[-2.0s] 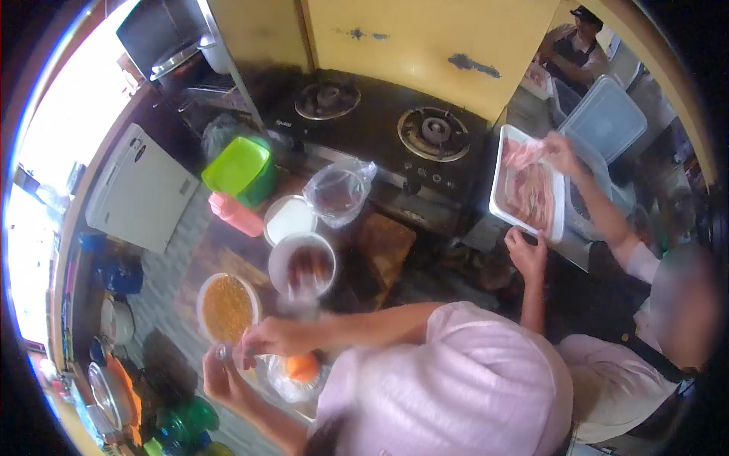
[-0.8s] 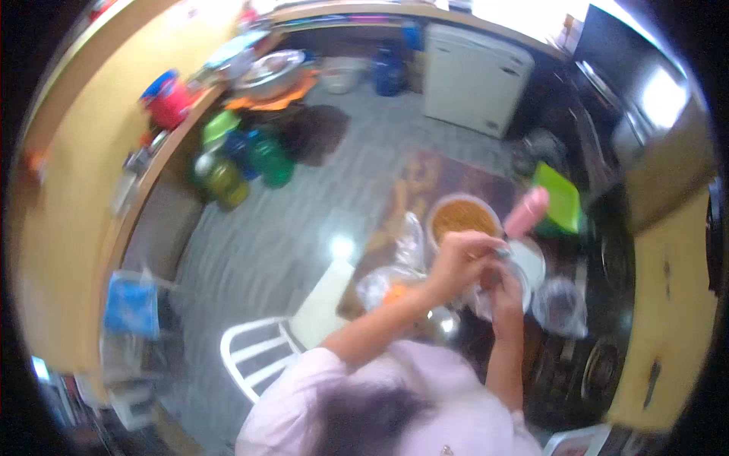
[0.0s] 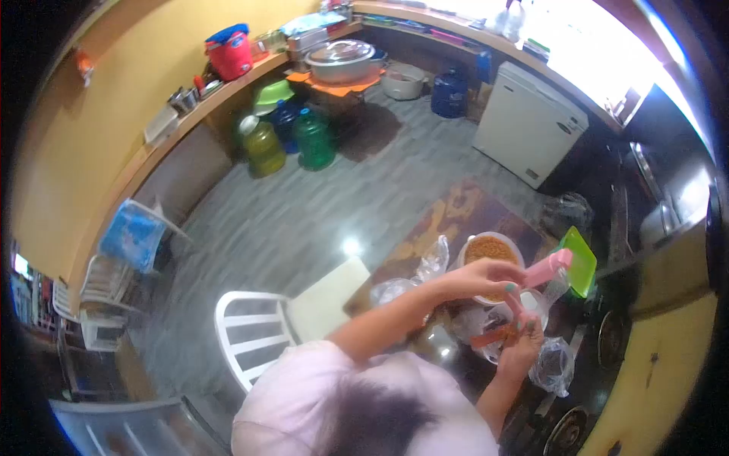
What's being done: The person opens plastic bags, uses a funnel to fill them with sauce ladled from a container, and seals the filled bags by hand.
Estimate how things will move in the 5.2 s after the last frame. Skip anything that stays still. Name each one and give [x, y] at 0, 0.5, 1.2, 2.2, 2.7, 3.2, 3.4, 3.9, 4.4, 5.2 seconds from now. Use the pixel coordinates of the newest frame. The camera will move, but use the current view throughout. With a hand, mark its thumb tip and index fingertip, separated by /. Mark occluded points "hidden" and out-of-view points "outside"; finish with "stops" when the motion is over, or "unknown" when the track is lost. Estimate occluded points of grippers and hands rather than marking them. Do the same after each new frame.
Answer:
small clear bag of sauce: [497, 334] [507, 326] [508, 312] [490, 311] [465, 319] [457, 316] [453, 318] [468, 327] [452, 334] [468, 332]
left hand: [515, 287]/[525, 283] [494, 333]/[500, 324] [499, 319]/[512, 304] [483, 329]/[502, 313] [454, 326]/[475, 315] [451, 303]/[452, 302] [438, 292]/[438, 291] [452, 333]/[457, 327] [447, 323]/[460, 321] [463, 339]/[465, 336]
right hand: [532, 317]/[516, 319] [541, 316]/[527, 317] [527, 314]/[523, 319] [504, 316]/[497, 324] [477, 324]/[474, 323] [463, 331]/[462, 327] [463, 337]/[465, 333] [482, 323]/[482, 317] [461, 350]/[456, 337] [481, 341]/[480, 329]

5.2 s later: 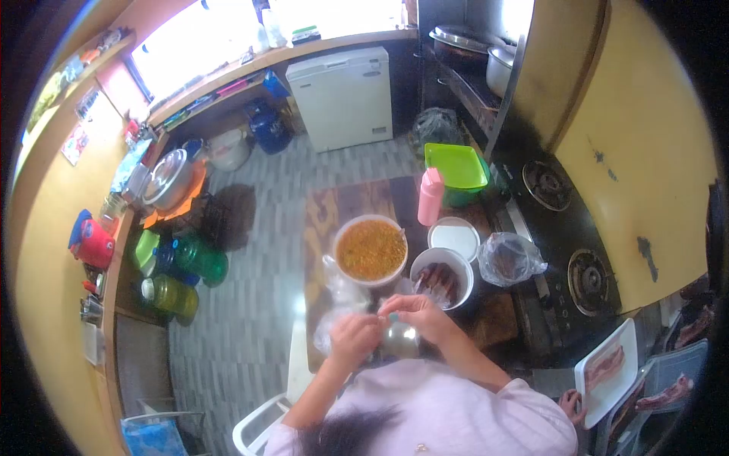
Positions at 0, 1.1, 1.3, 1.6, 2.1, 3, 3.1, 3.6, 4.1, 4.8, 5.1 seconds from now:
small clear bag of sauce: [380, 321] [408, 323] [410, 324] [413, 323] [437, 287] stops
narrow clear plastic bag: hidden hidden hidden hidden hidden hidden hidden [387, 317] [382, 304] [400, 299] [390, 295]
left hand: [382, 330]/[377, 328] [410, 323]/[411, 315] [412, 325]/[414, 318] [400, 325]/[405, 310] [354, 321]/[352, 310] [397, 329]/[395, 317] [397, 329]/[397, 317] [394, 317]/[391, 310] [383, 312]/[380, 299] [374, 320]/[371, 309] [352, 316]/[350, 309]
right hand: [394, 320]/[383, 313] [441, 287]/[463, 281] [448, 283]/[469, 277] [450, 284]/[461, 277] [452, 283]/[449, 272] [414, 331]/[412, 324] [405, 329]/[404, 319] [396, 321]/[395, 317] [396, 328]/[392, 313] [433, 287]/[426, 283] [443, 281]/[436, 277]

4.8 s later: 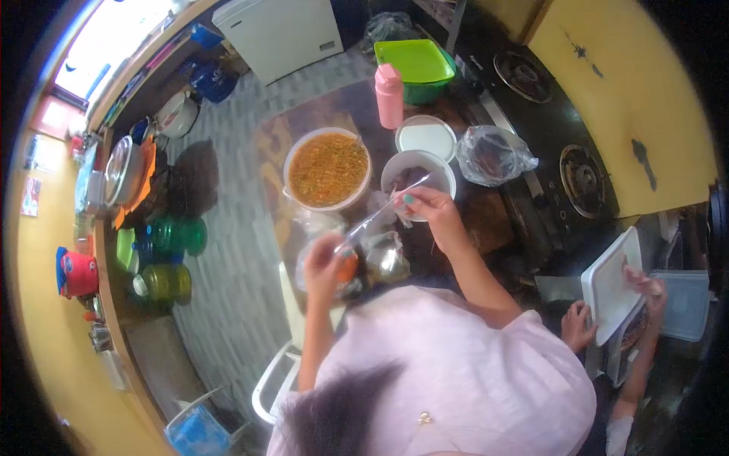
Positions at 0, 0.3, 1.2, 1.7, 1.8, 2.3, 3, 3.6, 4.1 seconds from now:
narrow clear plastic bag: [370, 221] [358, 219] [341, 245] [350, 253] [350, 252] [349, 247] [292, 260] [279, 255] [293, 254]
orange plastic funnel: [345, 267] [345, 267] [345, 267] [345, 267] [345, 267] [345, 267] [333, 269] [340, 261] [349, 235]
left hand: [346, 251]/[340, 239] [321, 252]/[317, 245] [331, 242]/[333, 242] [334, 244]/[335, 247] [336, 243]/[337, 246] [340, 240]/[341, 232] [286, 261]/[286, 257] [273, 258]/[274, 252] [292, 259]/[286, 252]
right hand: [406, 201]/[398, 197] [418, 191]/[408, 187] [366, 253]/[357, 230] [361, 259]/[359, 257] [361, 257]/[360, 256] [361, 246]/[360, 252] [344, 280]/[329, 254] [348, 273]/[342, 232] [371, 259]/[369, 179]

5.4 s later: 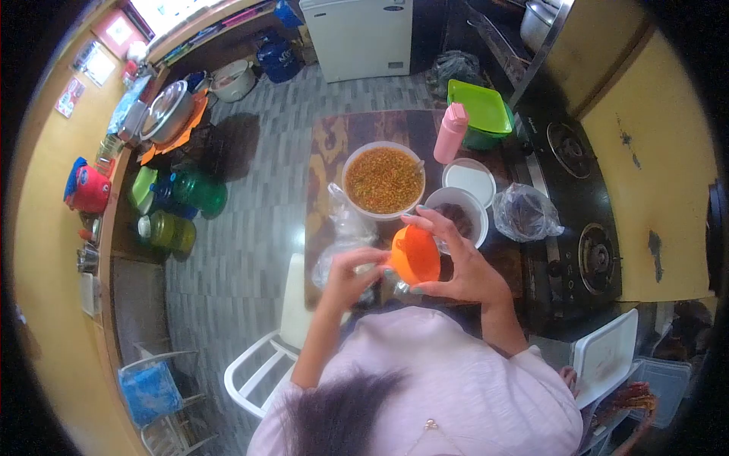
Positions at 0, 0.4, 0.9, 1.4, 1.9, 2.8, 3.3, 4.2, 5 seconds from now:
narrow clear plastic bag: [379, 269] [375, 267] [376, 266] [382, 265] [390, 264] [395, 264] [373, 231] [235, 220] [265, 216]
orange plastic funnel: [413, 255] [419, 248] [420, 247] [424, 244] [425, 245] [426, 238] [347, 183] [190, 199] [220, 201]
left hand: [386, 272]/[389, 255] [377, 272]/[383, 254] [379, 269]/[382, 255] [382, 267]/[385, 254] [393, 262]/[395, 250] [397, 264]/[402, 256] [364, 213]/[367, 200] [227, 213]/[223, 201] [253, 214]/[249, 202]
right hand: [417, 287]/[420, 213] [430, 283]/[439, 202] [431, 277]/[440, 201] [435, 273]/[448, 196] [433, 275]/[441, 197] [432, 266]/[431, 182] [389, 236]/[383, 221] [407, 252]/[406, 251] [374, 266]/[375, 261]

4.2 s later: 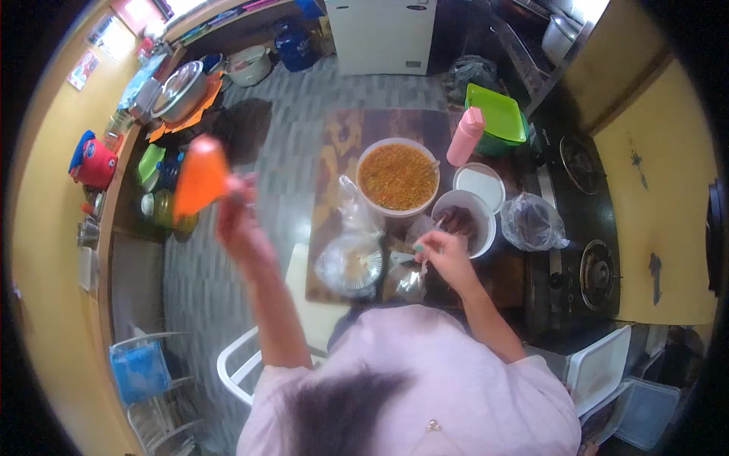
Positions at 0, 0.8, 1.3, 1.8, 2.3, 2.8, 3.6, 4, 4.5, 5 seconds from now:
narrow clear plastic bag: [247, 203] [278, 202] [311, 223] [305, 234] [306, 234] [302, 239] [306, 236] stops
orange plastic funnel: [203, 178] [233, 183] [277, 187] [277, 199] [279, 199] [276, 205] [282, 202] stops
metal ladle: [435, 166] [435, 166] [433, 165] [416, 155] [426, 155] [432, 164] [460, 158] [430, 165] [436, 175] [450, 169]
left hand: [240, 195]/[237, 182] [266, 198]/[262, 186] [304, 213]/[302, 201] [302, 221]/[300, 211] [302, 223]/[301, 214] [299, 228]/[296, 217] [304, 225]/[301, 216] stops
right hand: [417, 251]/[416, 249] [384, 261]/[385, 256] [435, 163]/[445, 163] [432, 143]/[437, 139] [448, 153]/[443, 147] [440, 164]/[440, 160] [508, 147]/[501, 143] [472, 163]/[469, 157] [443, 176]/[440, 171] [492, 154]/[485, 152]

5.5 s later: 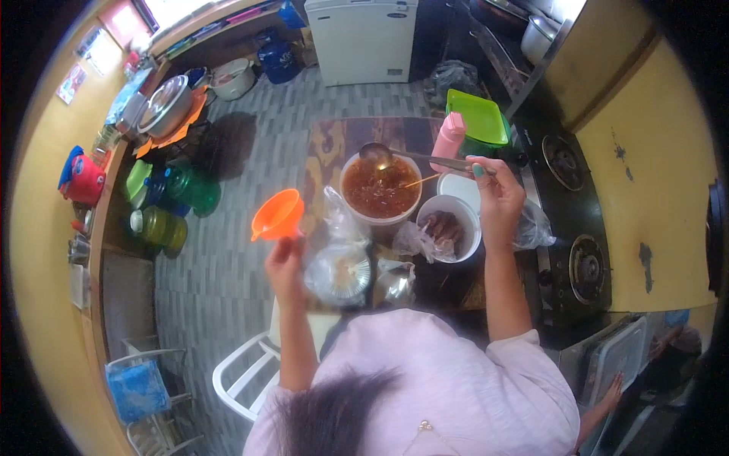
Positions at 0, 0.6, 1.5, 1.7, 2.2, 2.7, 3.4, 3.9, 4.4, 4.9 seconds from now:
narrow clear plastic bag: [298, 251] [306, 257] [361, 231] [360, 230] [347, 230] [342, 228] [348, 231] [351, 228] [344, 237] [350, 229]
orange plastic funnel: [279, 217] [291, 224] [366, 192] [359, 188] [338, 186] [326, 185] [343, 191] [338, 187] [343, 198] [332, 188]
metal ladle: [421, 158] [420, 180] [441, 168] [436, 175] [441, 148] [420, 178] [438, 152] [433, 155] [419, 179] [408, 180]
left hand: [299, 239]/[297, 230] [311, 245]/[308, 235] [362, 219]/[360, 210] [363, 213]/[362, 203] [350, 211]/[349, 204] [341, 211]/[342, 203] [347, 217]/[349, 212] [348, 211]/[351, 207] [344, 221]/[341, 211] [343, 212]/[345, 207]
right hand: [476, 165]/[471, 158] [468, 170]/[462, 166] [528, 157]/[520, 147] [529, 174]/[523, 163] [538, 179]/[534, 165] [466, 178]/[460, 170] [534, 167]/[525, 160] [537, 177]/[529, 166] [459, 188]/[456, 181] [419, 179]/[418, 168]

